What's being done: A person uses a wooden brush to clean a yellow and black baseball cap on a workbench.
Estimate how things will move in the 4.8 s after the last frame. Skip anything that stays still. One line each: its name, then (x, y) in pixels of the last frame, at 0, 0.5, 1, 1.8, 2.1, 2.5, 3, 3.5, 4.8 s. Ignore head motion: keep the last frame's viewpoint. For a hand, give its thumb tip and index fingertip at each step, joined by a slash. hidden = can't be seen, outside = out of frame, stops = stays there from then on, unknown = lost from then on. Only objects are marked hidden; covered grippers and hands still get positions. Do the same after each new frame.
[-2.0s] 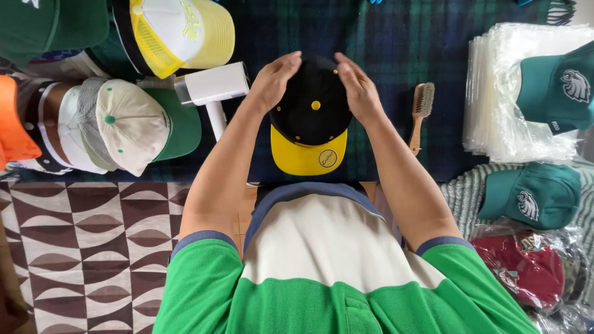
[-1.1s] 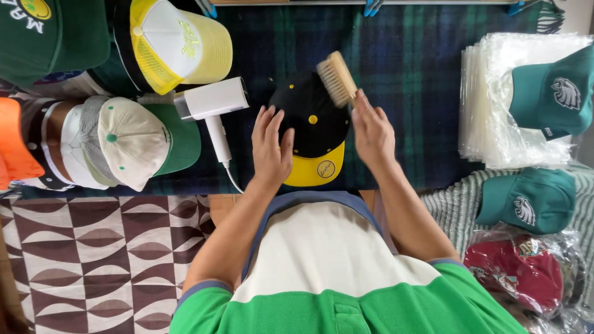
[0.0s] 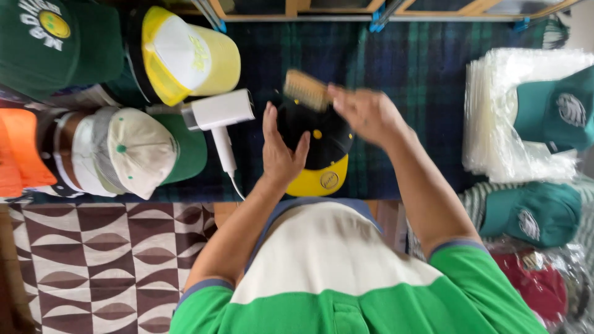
wooden brush: (314, 93) (335, 117) (360, 119) (320, 98) (346, 91) (365, 121) (363, 100) (340, 103) (365, 136)
left hand: (308, 133)/(273, 108) (289, 96)/(295, 89) (293, 100)/(292, 90) (303, 133)/(276, 111) (300, 131)/(275, 109) (299, 104)/(296, 87) (273, 119)/(273, 103) (296, 115)/(292, 89) (287, 99)/(286, 90)
right hand: (334, 102)/(341, 107) (351, 142)/(349, 125) (368, 135)/(366, 128) (349, 111)/(339, 97) (364, 93)/(356, 90) (375, 148)/(376, 133) (363, 116)/(355, 111) (354, 126)/(353, 112) (368, 155)/(364, 150)

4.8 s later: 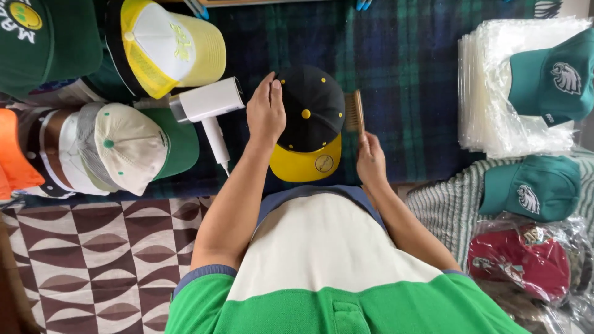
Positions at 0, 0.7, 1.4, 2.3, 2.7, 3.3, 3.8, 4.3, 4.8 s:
wooden brush: (357, 118) (331, 134) (341, 126) (318, 96) (343, 72) (357, 106) (339, 133) (346, 140) (322, 161)
left hand: (276, 83)/(274, 75) (275, 83)/(273, 74) (274, 83)/(274, 74) (276, 81)/(273, 73) (275, 81)/(266, 73) (253, 110)/(259, 103) (270, 147)/(277, 156) stops
right hand: (362, 138)/(358, 133) (350, 154)/(351, 145) (349, 151)/(351, 140) (339, 113)/(339, 98) (356, 88)/(355, 89) (367, 123)/(363, 120) (350, 154)/(345, 148) (362, 156)/(359, 153) (348, 156)/(341, 155)

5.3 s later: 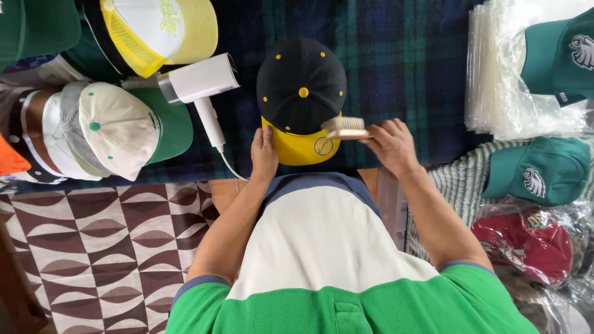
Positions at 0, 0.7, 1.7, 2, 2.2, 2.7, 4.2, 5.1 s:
wooden brush: (351, 131) (364, 108) (335, 49) (363, 17) (301, 49) (274, 39) (253, 67) (281, 34)
left hand: (266, 128)/(274, 138) (256, 92)/(251, 74) (272, 48)/(286, 41) (263, 49)/(268, 56) (322, 83)/(323, 71) (263, 55)/(243, 70) (242, 84)/(247, 107) (269, 32)/(254, 50)
right hand: (361, 138)/(365, 131) (367, 128)/(362, 129) (353, 72)/(351, 72) (365, 53)/(368, 43) (313, 94)/(314, 72) (303, 107)/(299, 99) (324, 83)/(333, 51) (343, 65)/(337, 55)

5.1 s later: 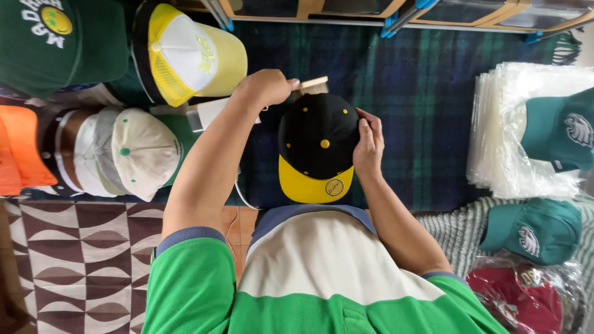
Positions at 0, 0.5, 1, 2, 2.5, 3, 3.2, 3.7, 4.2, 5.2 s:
wooden brush: (308, 86) (285, 107) (274, 145) (271, 156) (301, 136) (265, 147) (299, 129) (316, 85) (297, 99) (293, 118)
left hand: (298, 84)/(282, 96) (270, 123)/(261, 137) (267, 166)/(279, 178) (267, 179)/(277, 190) (288, 161)/(282, 168) (257, 169)/(258, 179) (282, 147)/(272, 155) (306, 82)/(284, 95) (284, 110)/(261, 122) (277, 140)/(272, 148)
right hand: (362, 121)/(358, 110) (350, 113)/(347, 102) (345, 102)/(341, 92) (347, 102)/(343, 96) (347, 101)/(344, 96) (346, 101)/(339, 97) (348, 104)/(335, 97) (369, 112)/(355, 113) (364, 111)/(352, 105) (364, 106)/(353, 99)

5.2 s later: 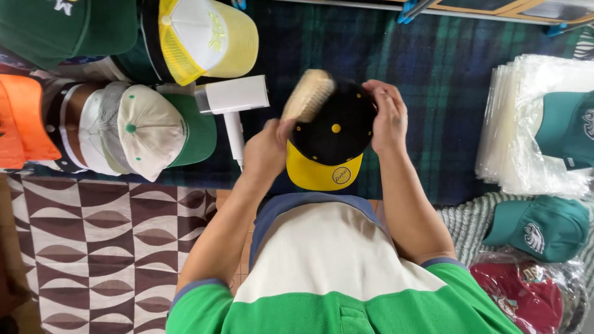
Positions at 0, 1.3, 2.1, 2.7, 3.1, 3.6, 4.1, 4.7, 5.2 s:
wooden brush: (304, 102) (274, 160) (308, 145) (283, 150) (299, 109) (270, 145) (321, 99) (333, 55) (353, 92)
left hand: (288, 124)/(281, 132) (269, 184)/(262, 185) (283, 156)/(279, 157) (278, 173)/(285, 175) (282, 133)/(284, 136) (265, 169)/(274, 172) (297, 111)/(287, 120) (318, 45)/(295, 64) (331, 91)/(309, 95)
right hand: (379, 92)/(368, 85) (359, 92)/(355, 81) (360, 93)/(357, 82) (358, 93)/(356, 81) (359, 92)/(355, 80) (359, 90)/(356, 78) (371, 95)/(362, 88) (379, 103)/(368, 101) (378, 105)/(370, 98)

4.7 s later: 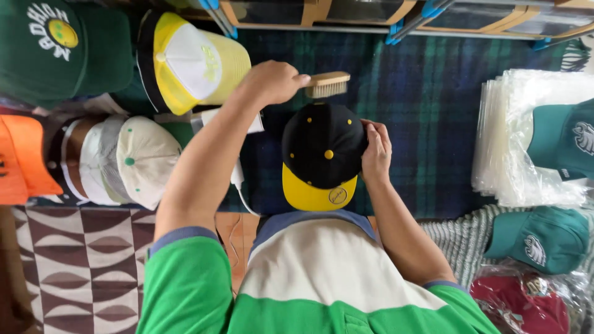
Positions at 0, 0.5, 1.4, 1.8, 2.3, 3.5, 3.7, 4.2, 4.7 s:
wooden brush: (322, 83) (343, 121) (329, 113) (291, 113) (304, 93) (269, 141) (318, 142) (275, 159) (280, 165)
left hand: (308, 76)/(287, 93) (322, 123)/(301, 125) (310, 116)/(287, 125) (275, 130)/(267, 148) (291, 100)/(272, 117) (261, 160)/(257, 176) (304, 167)/(297, 175) (270, 179)/(283, 192) (278, 188)/(284, 194)
right hand: (371, 126)/(360, 124) (369, 128)/(361, 122) (368, 127)/(360, 121) (368, 130)/(361, 120) (363, 132)/(359, 118) (356, 114)/(349, 105) stops

